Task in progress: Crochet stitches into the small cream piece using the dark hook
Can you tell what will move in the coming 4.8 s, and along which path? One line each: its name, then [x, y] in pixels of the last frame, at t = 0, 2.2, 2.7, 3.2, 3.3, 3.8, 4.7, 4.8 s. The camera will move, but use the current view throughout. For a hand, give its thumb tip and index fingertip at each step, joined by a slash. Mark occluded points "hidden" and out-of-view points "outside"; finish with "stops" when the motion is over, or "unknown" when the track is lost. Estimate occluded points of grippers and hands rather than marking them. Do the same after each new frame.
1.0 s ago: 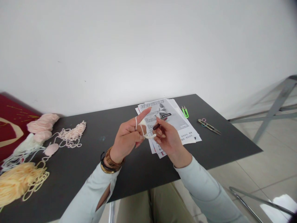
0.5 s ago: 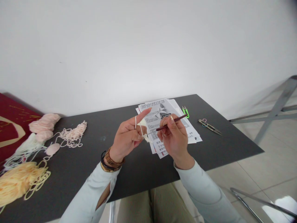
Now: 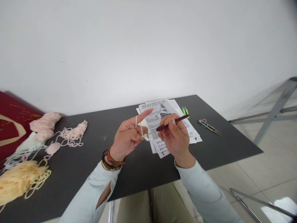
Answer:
dark red crochet hook: [169, 125] [171, 124] [173, 125] [172, 125] [174, 127] [164, 124] [170, 123] [173, 123]
small cream crochet piece: [145, 136] [146, 133] [147, 133] [146, 133] [146, 134] [147, 133] [132, 135] [132, 135]
left hand: [142, 139]/[152, 110] [145, 136]/[148, 110] [143, 133]/[149, 109] [143, 134]/[147, 108] [142, 133]/[146, 107] [146, 136]/[146, 107] [142, 131]/[143, 107] [142, 131]/[142, 106]
right hand: [171, 118]/[168, 125] [172, 116]/[172, 126] [172, 117]/[172, 126] [173, 116]/[172, 126] [174, 120]/[173, 129] [165, 114]/[166, 125] [173, 116]/[172, 124] [175, 117]/[173, 124]

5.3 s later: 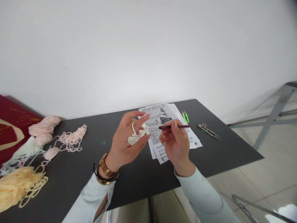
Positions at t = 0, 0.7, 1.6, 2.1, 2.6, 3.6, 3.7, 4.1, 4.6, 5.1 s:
dark red crochet hook: [170, 127] [168, 117] [161, 116] [159, 118] [156, 122] [155, 118] [155, 119] stops
small cream crochet piece: [146, 131] [142, 123] [138, 125] [145, 133] [149, 140] [138, 122] [138, 124] [140, 124] [142, 125] [144, 127]
left hand: [147, 135]/[151, 117] [142, 126]/[140, 107] [139, 125]/[141, 111] [148, 136]/[148, 117] [149, 143]/[152, 122] [133, 128]/[141, 113] [131, 126]/[141, 113] [143, 126]/[137, 107] [146, 124]/[130, 105] [148, 125]/[136, 106]
right hand: [174, 122]/[170, 127] [167, 111]/[166, 117] [158, 111]/[160, 120] [156, 110]/[160, 119] [152, 114]/[158, 121] [156, 114]/[153, 116] [157, 114]/[153, 116] [154, 115]/[150, 117] [144, 124]/[145, 121] [147, 124]/[143, 122]

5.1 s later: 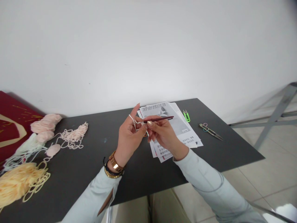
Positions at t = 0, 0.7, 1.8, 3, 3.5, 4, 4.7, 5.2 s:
dark red crochet hook: [155, 120] [158, 123] [158, 128] [153, 125] [156, 124] [161, 123] [162, 124] [171, 130]
small cream crochet piece: [145, 125] [144, 130] [141, 130] [138, 137] [137, 140] stops
left hand: [149, 124]/[137, 104] [141, 132]/[140, 104] [142, 129]/[140, 104] [137, 137]/[139, 102] [137, 139]/[138, 101] [136, 142]/[139, 103] [135, 142]/[141, 104] [134, 138]/[141, 104]
right hand: [148, 123]/[144, 121] [152, 125]/[150, 124] [147, 127]/[144, 127] [157, 119]/[152, 122] [161, 118]/[155, 121] [166, 117]/[161, 120] [166, 119]/[162, 122] [172, 128]/[167, 129]

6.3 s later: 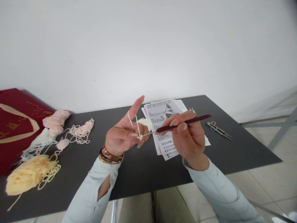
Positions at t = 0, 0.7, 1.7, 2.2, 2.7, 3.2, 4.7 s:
dark red crochet hook: [177, 125] [182, 145] [172, 153] [177, 148] [187, 141] [174, 121] [172, 123]
small cream crochet piece: [140, 138] [142, 131] [143, 129] [144, 129] [146, 133] [151, 138] [152, 145]
left hand: [139, 135]/[142, 96] [142, 130]/[142, 97] [142, 129]/[138, 93] [142, 130]/[136, 92] [144, 132]/[140, 95] [150, 138]/[152, 102] [151, 144]/[161, 110]
right hand: [180, 124]/[174, 124] [169, 145]/[165, 143] [160, 149]/[157, 145] [164, 145]/[159, 140] [176, 138]/[171, 135] [173, 111]/[171, 124] [170, 112]/[169, 124]

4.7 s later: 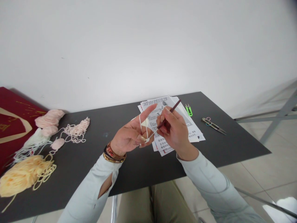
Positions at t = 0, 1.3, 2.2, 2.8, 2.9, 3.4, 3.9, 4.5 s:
dark red crochet hook: [166, 118] [167, 116] [151, 118] [162, 118] [161, 117] [163, 118] [165, 118] [167, 114]
small cream crochet piece: [147, 140] [145, 131] [144, 127] [147, 122] [146, 122] [148, 122] [151, 123] [154, 126]
left hand: [145, 140]/[156, 106] [149, 134]/[149, 103] [147, 127]/[145, 99] [150, 124]/[141, 95] [150, 123]/[138, 94] [147, 123]/[138, 95] [134, 129]/[141, 101] [118, 108]/[122, 109]
right hand: [164, 107]/[164, 120] [165, 105]/[165, 118] [156, 111]/[153, 115] [151, 117]/[146, 118] [150, 117]/[147, 118] [155, 117]/[151, 119] [157, 119]/[154, 120] [158, 118]/[155, 121]

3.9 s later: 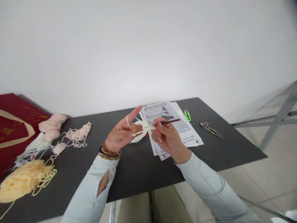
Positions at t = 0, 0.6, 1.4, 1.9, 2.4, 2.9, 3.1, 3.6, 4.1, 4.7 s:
dark red crochet hook: [163, 123] [165, 120] [166, 115] [164, 115] [166, 120] [168, 121] [167, 119] [163, 121] [164, 126] [160, 121]
small cream crochet piece: [151, 128] [153, 131] [153, 125] [155, 124] [152, 125] [152, 125] [153, 124] [151, 126] [145, 126] [142, 127]
left hand: [135, 133]/[141, 107] [120, 113]/[123, 114] [118, 104]/[129, 105] [132, 109]/[128, 132] [152, 126]/[151, 102] [155, 127]/[153, 106] [153, 126]/[150, 103] [149, 126]/[148, 105] [147, 128]/[146, 104] [145, 127]/[146, 105]
right hand: [156, 124]/[153, 125] [157, 123]/[155, 126] [155, 119]/[152, 121] [158, 119]/[155, 120] [157, 120]/[154, 121] [156, 121]/[154, 123] [159, 119]/[155, 121] [156, 121]/[153, 123] [154, 121]/[151, 120] [155, 119]/[158, 121]

